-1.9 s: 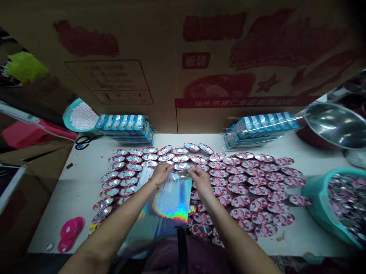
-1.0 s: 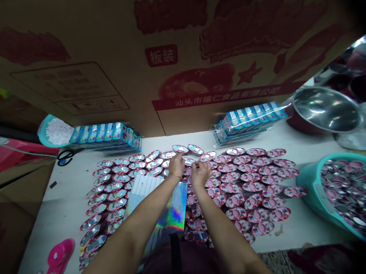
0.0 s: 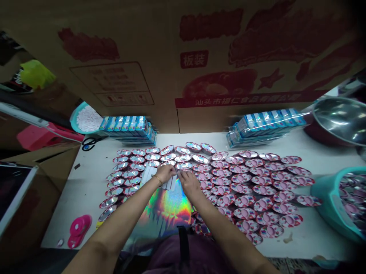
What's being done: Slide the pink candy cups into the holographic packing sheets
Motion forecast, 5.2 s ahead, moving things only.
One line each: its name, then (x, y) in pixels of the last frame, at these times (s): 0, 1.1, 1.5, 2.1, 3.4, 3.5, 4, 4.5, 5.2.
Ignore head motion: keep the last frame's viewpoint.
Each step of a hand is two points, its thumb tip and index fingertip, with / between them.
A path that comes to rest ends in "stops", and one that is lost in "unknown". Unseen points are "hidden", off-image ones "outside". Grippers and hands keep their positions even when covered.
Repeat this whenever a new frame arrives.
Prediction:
left hand: (176, 173)/(175, 173) (196, 167)/(195, 163) (198, 166)/(197, 163) (190, 163)/(188, 159) (197, 176)/(198, 174) (197, 175)/(197, 172) (199, 174)/(197, 170) (184, 171)/(184, 169) (170, 174)/(169, 175)
right hand: (181, 179)/(176, 173) (208, 165)/(208, 168) (210, 165)/(208, 167) (213, 165)/(212, 164) (210, 174)/(209, 177) (210, 174)/(209, 177) (211, 174)/(210, 175) (215, 179)/(209, 173) (182, 181)/(179, 176)

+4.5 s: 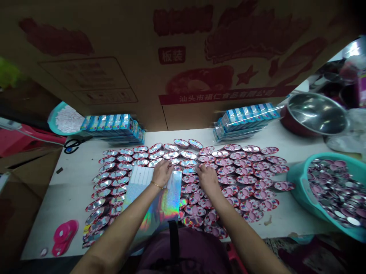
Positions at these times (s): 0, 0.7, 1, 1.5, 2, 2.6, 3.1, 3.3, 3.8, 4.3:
left hand: (172, 167)/(172, 165) (158, 172)/(157, 172) (162, 182)/(162, 177) (157, 182)/(154, 184) (150, 177)/(151, 169) (142, 195)/(141, 189) (143, 185)/(141, 177) (146, 176)/(144, 173) stops
right hand: (202, 173)/(196, 168) (169, 178)/(167, 173) (165, 178)/(165, 180) (165, 189)/(158, 188) (189, 190)/(190, 191) (152, 184)/(152, 187) (152, 170)/(151, 167) (154, 172)/(150, 169) (156, 179)/(151, 174) (156, 178)/(149, 173)

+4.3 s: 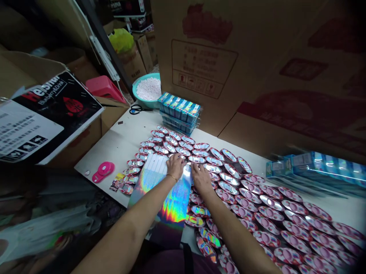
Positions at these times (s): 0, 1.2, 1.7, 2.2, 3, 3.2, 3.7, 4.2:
holographic sticker strip: hidden hidden (207, 193) (222, 199) (212, 174) (209, 174) hidden hidden
left hand: (186, 164)/(185, 164) (190, 164)/(190, 164) (197, 180)/(198, 181) (215, 195)/(213, 197) (205, 171)/(203, 170) (195, 167)/(193, 163) (146, 175)/(143, 172) (142, 169)/(141, 165)

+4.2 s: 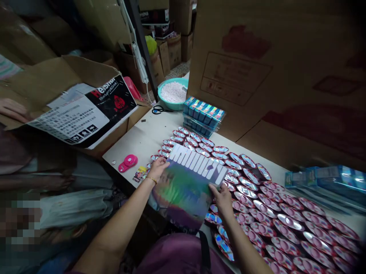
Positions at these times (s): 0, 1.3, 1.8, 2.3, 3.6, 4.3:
holographic sticker sheet: (188, 186) hidden hidden outside outside outside

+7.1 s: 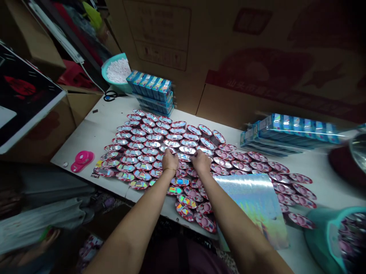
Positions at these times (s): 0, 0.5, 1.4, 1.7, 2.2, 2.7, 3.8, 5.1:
holographic sticker strip: hidden hidden (211, 176) (193, 176) (180, 163) stops
left hand: (177, 154)/(174, 151) (215, 184)/(213, 178) (201, 167)/(208, 173) (187, 173)/(187, 173) (172, 161)/(171, 155) (172, 160)/(171, 155) (220, 179)/(218, 178) (171, 170)/(172, 165)
right hand: (192, 157)/(194, 155) (226, 171)/(222, 168) (226, 178)/(224, 182) (201, 174)/(200, 177) (187, 165)/(187, 167) (186, 165)/(190, 162) (236, 190)/(230, 189) (185, 173)/(185, 174)

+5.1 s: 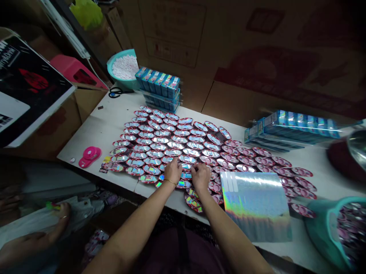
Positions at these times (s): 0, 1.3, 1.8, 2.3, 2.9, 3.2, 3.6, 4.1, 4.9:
holographic sticker strip: hidden hidden (252, 188) (213, 160) (210, 160) (208, 160) stops
left hand: (180, 165)/(180, 160) (234, 177)/(230, 174) (236, 174)/(232, 173) (211, 158)/(208, 154) (205, 156)/(206, 151) (203, 154)/(200, 149) (235, 175)/(231, 169) (240, 175)/(237, 175) (206, 173)/(204, 175)
right hand: (194, 168)/(194, 168) (244, 182)/(238, 176) (266, 185)/(263, 188) (224, 158)/(222, 159) (219, 161)/(216, 162) (217, 160)/(219, 158) (258, 168)/(254, 166) (256, 184)/(251, 181) (222, 176)/(221, 179)

